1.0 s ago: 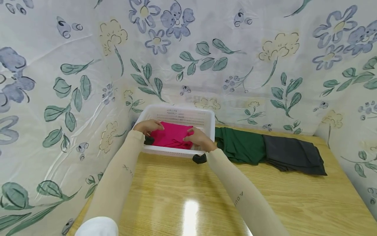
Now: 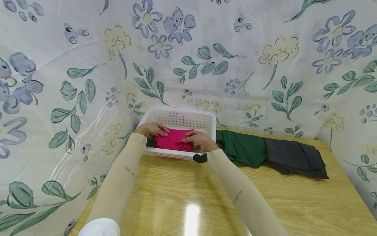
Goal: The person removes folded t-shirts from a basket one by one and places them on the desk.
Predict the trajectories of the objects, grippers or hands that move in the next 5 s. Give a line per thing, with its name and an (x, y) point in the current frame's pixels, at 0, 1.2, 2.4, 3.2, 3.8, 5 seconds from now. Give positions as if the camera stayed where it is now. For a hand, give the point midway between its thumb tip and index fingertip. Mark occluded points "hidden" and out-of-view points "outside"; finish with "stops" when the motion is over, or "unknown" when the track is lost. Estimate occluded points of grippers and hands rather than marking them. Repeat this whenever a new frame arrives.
folded bright pink t-shirt: (175, 140) (175, 136) (187, 130) (204, 133) (218, 140) (244, 160)
left hand: (160, 134) (157, 129) (166, 126) (182, 129) (195, 136) (220, 156)
right hand: (174, 137) (176, 132) (190, 128) (208, 131) (222, 139) (249, 161)

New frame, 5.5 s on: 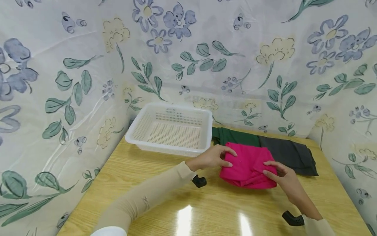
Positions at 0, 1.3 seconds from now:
folded bright pink t-shirt: (249, 166) (254, 178)
left hand: (224, 161) (229, 171)
right hand: (252, 167) (257, 177)

